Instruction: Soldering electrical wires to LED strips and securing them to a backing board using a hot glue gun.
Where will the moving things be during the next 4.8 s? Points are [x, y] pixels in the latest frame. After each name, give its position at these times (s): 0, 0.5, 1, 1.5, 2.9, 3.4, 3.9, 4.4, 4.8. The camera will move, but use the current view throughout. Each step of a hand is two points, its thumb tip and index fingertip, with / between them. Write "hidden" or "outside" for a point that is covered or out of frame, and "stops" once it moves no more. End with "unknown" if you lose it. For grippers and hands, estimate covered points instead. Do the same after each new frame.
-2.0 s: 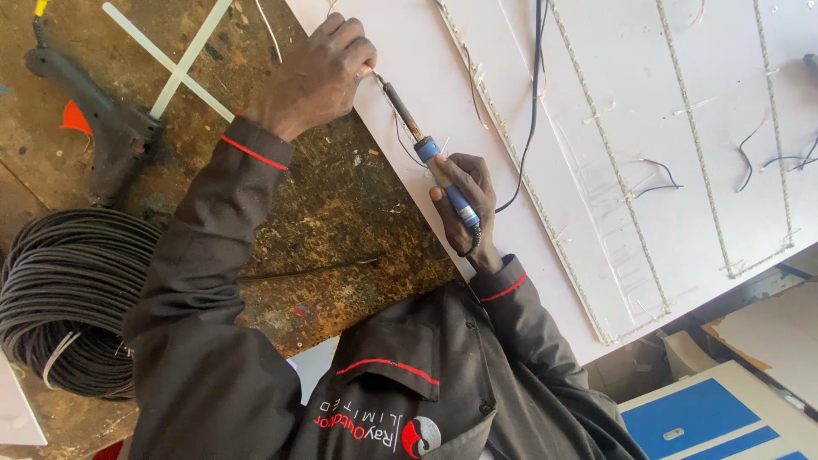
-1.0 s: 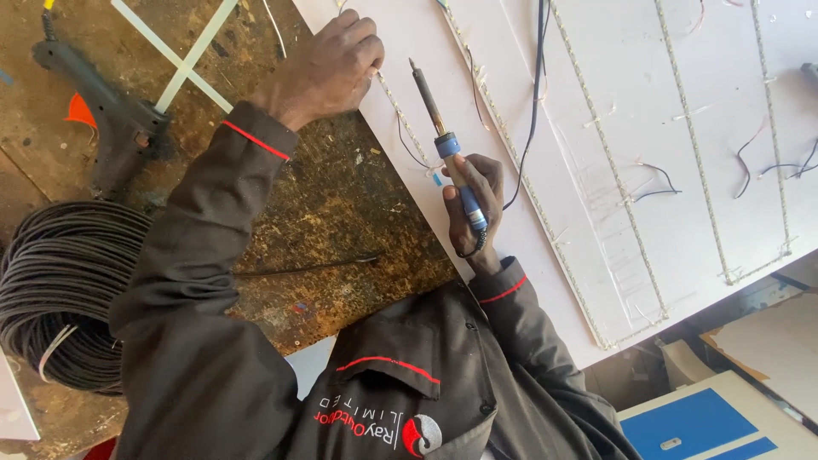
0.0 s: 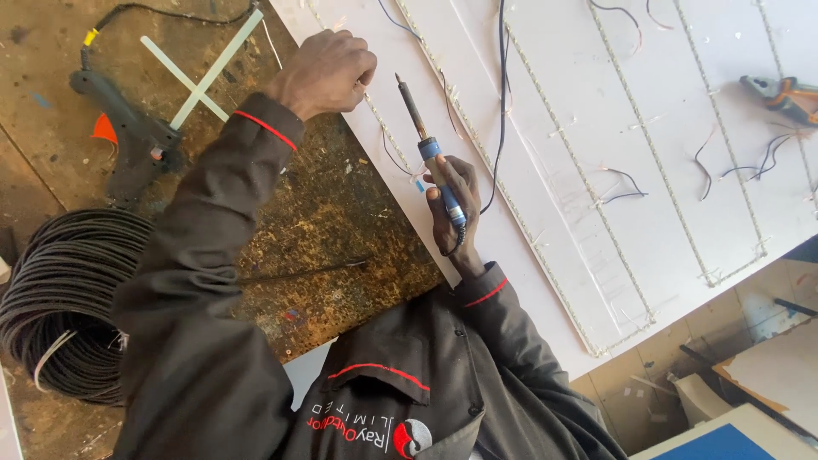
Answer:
blue-handled soldering iron: [429, 149] [515, 155] [493, 153] [550, 205] [329, 178] outside outside stops
black hot glue gun with orange trigger: [143, 143] [143, 143] [143, 143] [143, 143] [143, 143] [143, 143] [147, 139] [162, 142] [46, 77]
thin electrical lead wire: hidden [349, 90] [335, 80] [330, 72] stops
left hand: [362, 81]/[357, 86] [355, 99]/[343, 79] [305, 66]/[299, 52] [504, 190]/[489, 157] [302, 242]/[308, 203] [206, 199]/[207, 182] [214, 217]/[186, 201] [194, 226]/[166, 206] [77, 214]/[83, 203]
right hand: [433, 192]/[437, 158] [591, 201]/[546, 180] [507, 195]/[500, 170] [560, 261]/[555, 224] [349, 270]/[327, 212] outside [157, 107]/[91, 133] [184, 95]/[129, 113] [105, 64]/[36, 35]

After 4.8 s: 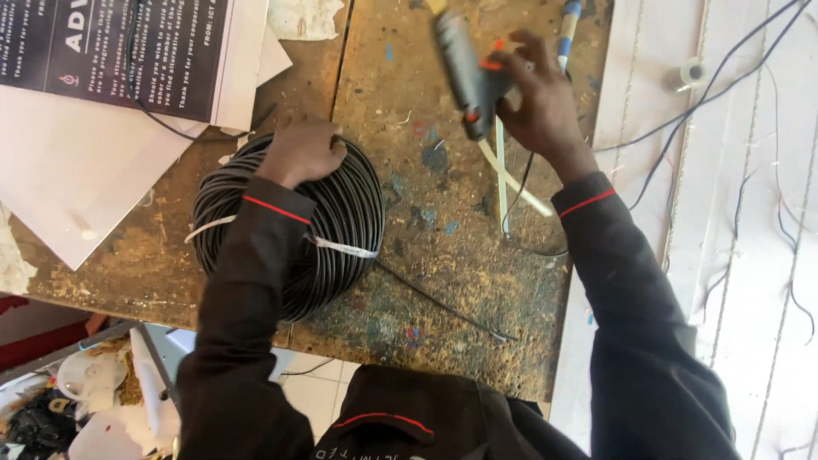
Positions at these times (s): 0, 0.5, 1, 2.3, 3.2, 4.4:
black hot glue gun with orange trigger: [468, 79] [487, 104] [489, 185] outside [716, 357] [783, 401]
left hand: [345, 144]/[340, 134] [323, 147]/[314, 160] [329, 178]/[331, 190] [597, 240]/[621, 244] [586, 280]/[591, 268] [523, 183]/[515, 181]
right hand: [494, 95]/[494, 58] [477, 163]/[450, 137] [474, 232]/[464, 199] [770, 427]/[779, 371] [691, 357]/[678, 342] [764, 421]/[750, 381]

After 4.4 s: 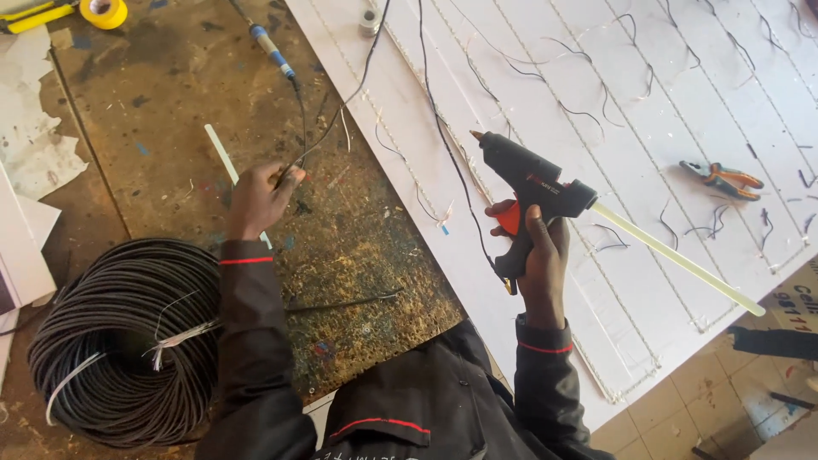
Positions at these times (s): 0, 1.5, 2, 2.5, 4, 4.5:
black hot glue gun with orange trigger: [537, 181] [462, 48] [519, 38] [482, 55] [475, 56] [522, 66]
black power cord with plug: hidden hidden hidden hidden outside [80, 140]
left hand: [299, 169]/[299, 172] outside unknown
right hand: [535, 205]/[524, 187] [449, 68]/[441, 62] [507, 54]/[504, 49] [471, 69]/[466, 61] [465, 68]/[464, 67] [511, 82]/[509, 69]

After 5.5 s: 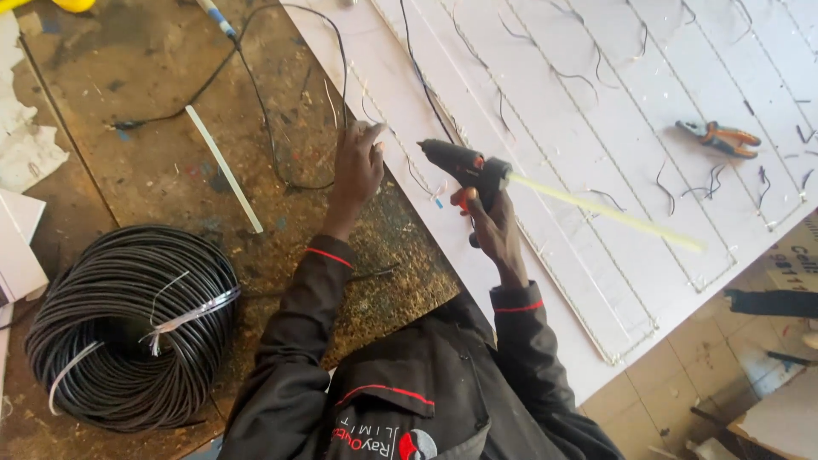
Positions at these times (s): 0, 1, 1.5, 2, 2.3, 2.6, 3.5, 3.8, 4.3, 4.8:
black hot glue gun with orange trigger: [470, 167] [449, 139] [428, 137] [449, 139] [439, 141] [436, 143] stops
thin electrical lead wire: [366, 111] [364, 113] [360, 113] [363, 114] [367, 104] [371, 96] stops
left hand: [379, 142]/[384, 126] [379, 139]/[382, 123] [504, 169]/[512, 153] [374, 125]/[377, 114] [377, 135]/[382, 117] [379, 139]/[383, 114] [380, 138]/[385, 123] stops
right hand: [465, 181]/[460, 182] [443, 156]/[446, 168] [440, 163]/[445, 160] [448, 149]/[440, 160] [436, 155]/[433, 172] [432, 158]/[432, 180] [431, 161]/[433, 178] [431, 159]/[432, 179] [430, 159]/[433, 183] [428, 159]/[434, 168]

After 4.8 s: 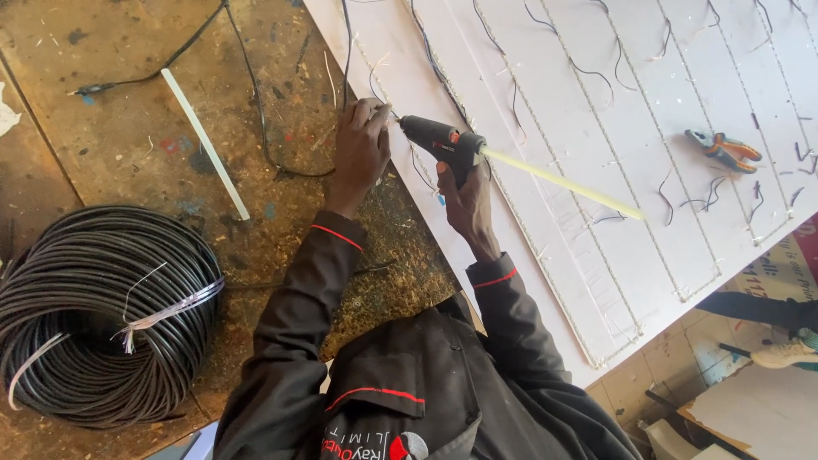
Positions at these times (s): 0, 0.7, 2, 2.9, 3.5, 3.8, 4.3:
black hot glue gun with orange trigger: [446, 142] [448, 140] [475, 147] [464, 168] stops
left hand: [383, 123]/[391, 107] [383, 126]/[392, 107] [386, 127]/[394, 110] [413, 168]/[391, 109] stops
right hand: [441, 158]/[445, 166] [444, 156]/[446, 166] [469, 165]/[466, 173] [458, 184]/[455, 203] [457, 179]/[455, 199] stops

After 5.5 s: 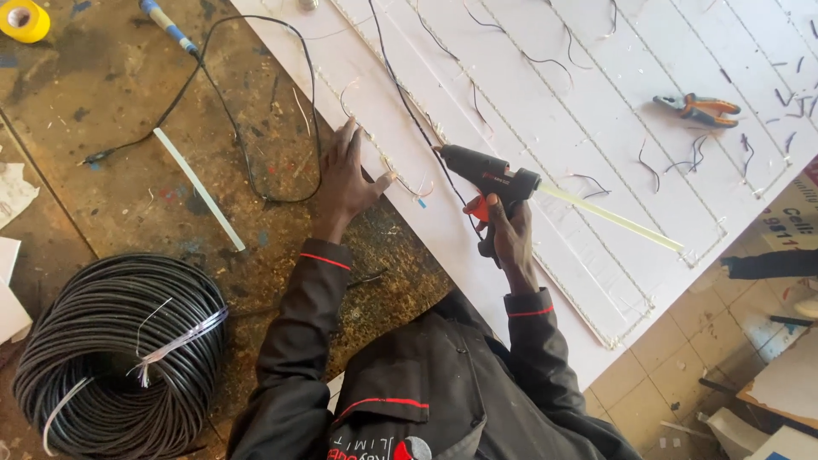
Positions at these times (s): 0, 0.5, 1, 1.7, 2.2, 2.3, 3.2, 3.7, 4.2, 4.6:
black hot glue gun with orange trigger: [492, 176] [488, 179] [483, 180] [475, 182] [477, 182] [477, 182] [476, 187] [482, 190] [490, 187] [489, 188]
thin electrical lead wire: [343, 96] [343, 96] [343, 96] [343, 96] [367, 97] [367, 95] [364, 98] [364, 98] [355, 126] [348, 128]
right hand: [489, 189]/[483, 188] [486, 194]/[482, 190] [479, 196]/[474, 190] [473, 199]/[466, 195] [475, 200]/[469, 195] [475, 200]/[469, 196] [473, 203]/[469, 197] [478, 204]/[473, 198] [485, 201]/[480, 193] [486, 205]/[478, 196]

